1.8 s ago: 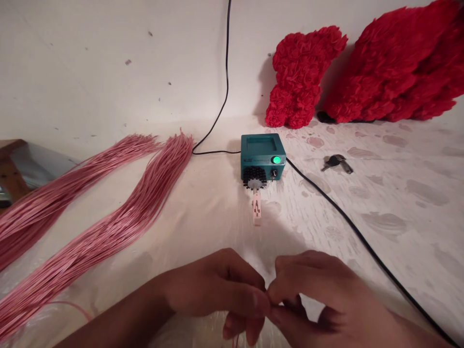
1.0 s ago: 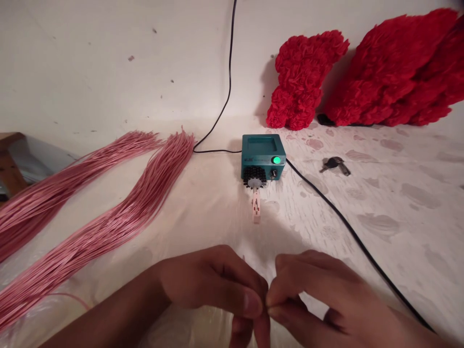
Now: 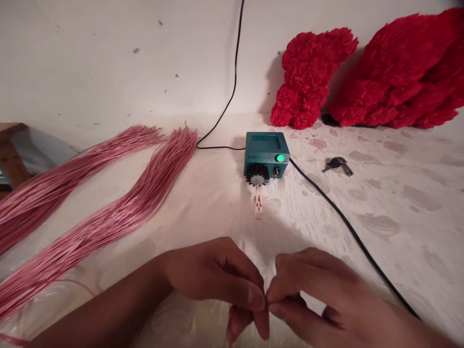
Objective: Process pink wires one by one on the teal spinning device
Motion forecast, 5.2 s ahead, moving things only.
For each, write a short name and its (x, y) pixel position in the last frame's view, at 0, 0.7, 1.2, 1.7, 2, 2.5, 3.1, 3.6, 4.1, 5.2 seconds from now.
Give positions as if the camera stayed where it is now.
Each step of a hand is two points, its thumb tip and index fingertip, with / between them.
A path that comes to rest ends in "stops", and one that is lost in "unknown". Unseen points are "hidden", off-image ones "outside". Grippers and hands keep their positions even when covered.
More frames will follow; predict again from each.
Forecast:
single pink wire: (266, 302) (266, 293) (267, 297) (268, 294) (269, 295) (269, 291) (202, 314) (195, 302) (202, 281) (202, 204)
left hand: (265, 301)/(271, 343) (271, 277)/(257, 323) (275, 284)/(260, 332) (270, 273)/(276, 329) (270, 281)/(266, 325) (273, 281)/(269, 326) (247, 244)/(247, 271) (250, 237)/(239, 247) (248, 227)/(237, 240) (254, 221)/(247, 233)
right hand: (274, 305)/(270, 316) (270, 293)/(270, 303) (270, 300)/(267, 309) (274, 294)/(276, 306) (273, 298)/(269, 305) (273, 291)/(274, 299) (289, 214)/(283, 230) (257, 189)/(267, 206) (252, 188)/(274, 200) (255, 184)/(275, 203)

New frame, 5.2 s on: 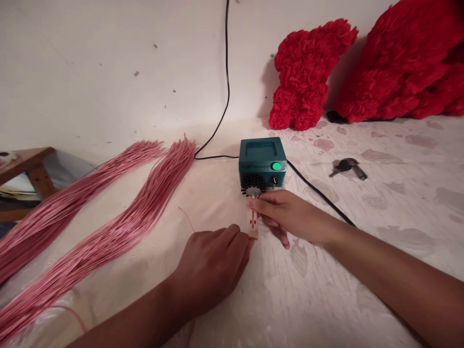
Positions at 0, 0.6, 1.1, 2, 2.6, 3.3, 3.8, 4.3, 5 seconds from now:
single pink wire: (191, 223) (239, 251) (234, 255) (242, 261) (188, 221) (189, 224) (193, 223) (194, 224) (197, 224)
left hand: (247, 241)/(240, 255) (231, 249)/(231, 279) (231, 251)/(232, 285) (233, 261)/(236, 280) (245, 255)/(237, 266) (245, 245)/(240, 256) (248, 241)/(238, 258) stops
right hand: (245, 199)/(271, 219) (251, 211)/(261, 225) (244, 258)/(244, 274) (264, 219)/(281, 231) (249, 200)/(271, 225) (247, 202)/(269, 218) (247, 206)/(270, 217) stops

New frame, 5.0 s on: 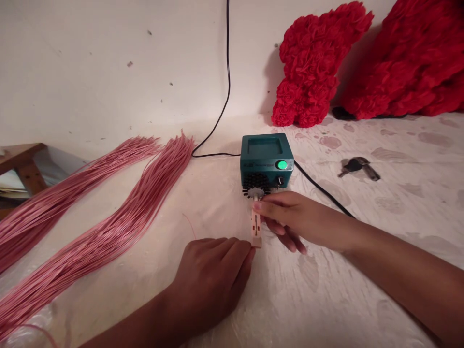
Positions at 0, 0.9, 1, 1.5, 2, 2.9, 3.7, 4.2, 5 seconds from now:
single pink wire: (193, 230) (188, 235) (187, 235) (191, 233) (196, 234) (173, 248) (235, 268) (239, 264) (241, 269)
left hand: (248, 251)/(242, 272) (250, 254)/(246, 272) (249, 253)/(245, 272) (248, 252)/(243, 276) (249, 254)/(243, 282) (235, 286)/(243, 326) (235, 275)/(243, 310) (231, 273)/(241, 296) (230, 270)/(232, 294)
right hand: (249, 210)/(274, 226) (250, 207)/(273, 228) (249, 207)/(274, 229) (286, 164)/(286, 156) (281, 161)/(277, 157) (261, 270)/(229, 273) (245, 273)/(242, 296) (262, 263)/(248, 268) (255, 257)/(244, 259)

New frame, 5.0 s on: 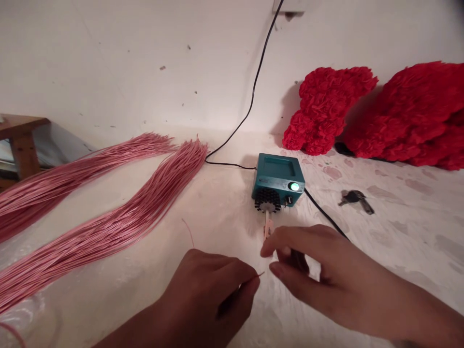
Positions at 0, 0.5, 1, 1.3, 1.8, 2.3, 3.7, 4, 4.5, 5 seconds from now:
single pink wire: (259, 276) (250, 278) (259, 280) (257, 273) (262, 272) (259, 264) (252, 255) (253, 254) stops
left hand: (250, 275)/(249, 299) (252, 279)/(260, 284) (250, 279)/(260, 294) (247, 273)/(253, 290) (252, 273)/(255, 288) (251, 267)/(252, 280) (246, 259)/(246, 273) (246, 259)/(247, 273) (246, 258)/(248, 272) (246, 257)/(248, 269)
right hand: (275, 266)/(265, 266) (267, 280)/(266, 291) (272, 282)/(271, 298) (284, 232)/(289, 246) (266, 212)/(285, 245) (262, 217)/(281, 238) (258, 214)/(264, 239) (258, 213)/(265, 241) stops

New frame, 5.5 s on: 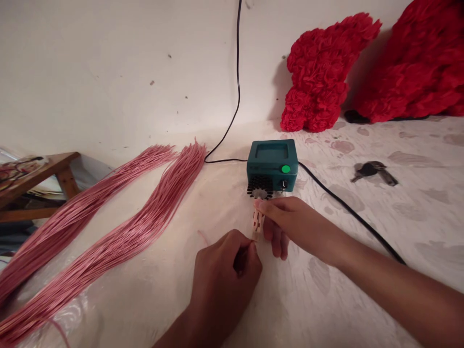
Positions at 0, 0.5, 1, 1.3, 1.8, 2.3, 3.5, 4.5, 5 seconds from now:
single pink wire: (252, 242) (252, 244) (253, 246) (255, 257) (250, 252) (251, 256) (251, 257) (256, 264) (256, 264)
left hand: (244, 248)/(248, 262) (245, 250)/(249, 266) (246, 251)/(251, 269) (243, 261)/(249, 280) (241, 257)/(248, 274) (242, 261)/(250, 278) (237, 264)/(245, 286) (240, 268)/(249, 294) (241, 269)/(251, 289)
right hand: (249, 203)/(261, 232) (285, 174)/(284, 161) (286, 168)/(283, 162) (289, 168)/(284, 161) (265, 255)/(240, 254) (263, 258)/(268, 275) (264, 247)/(272, 267) (269, 264)/(273, 280) (263, 247)/(270, 260)

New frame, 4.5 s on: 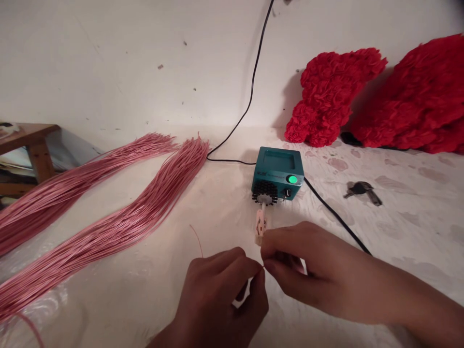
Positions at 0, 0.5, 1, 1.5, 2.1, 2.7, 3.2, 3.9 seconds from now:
single pink wire: (264, 267) (263, 266) (263, 267) (266, 272) (225, 342) (215, 291) hidden hidden
left hand: (248, 269)/(255, 295) (249, 270)/(257, 290) (250, 271)/(259, 292) (251, 276)/(259, 296) (261, 270)/(265, 295) unknown
right hand: (276, 267)/(281, 283) (272, 251)/(278, 264) (277, 253)/(275, 265) (280, 268)/(285, 279) (254, 257)/(263, 288) (234, 326)/outside outside outside

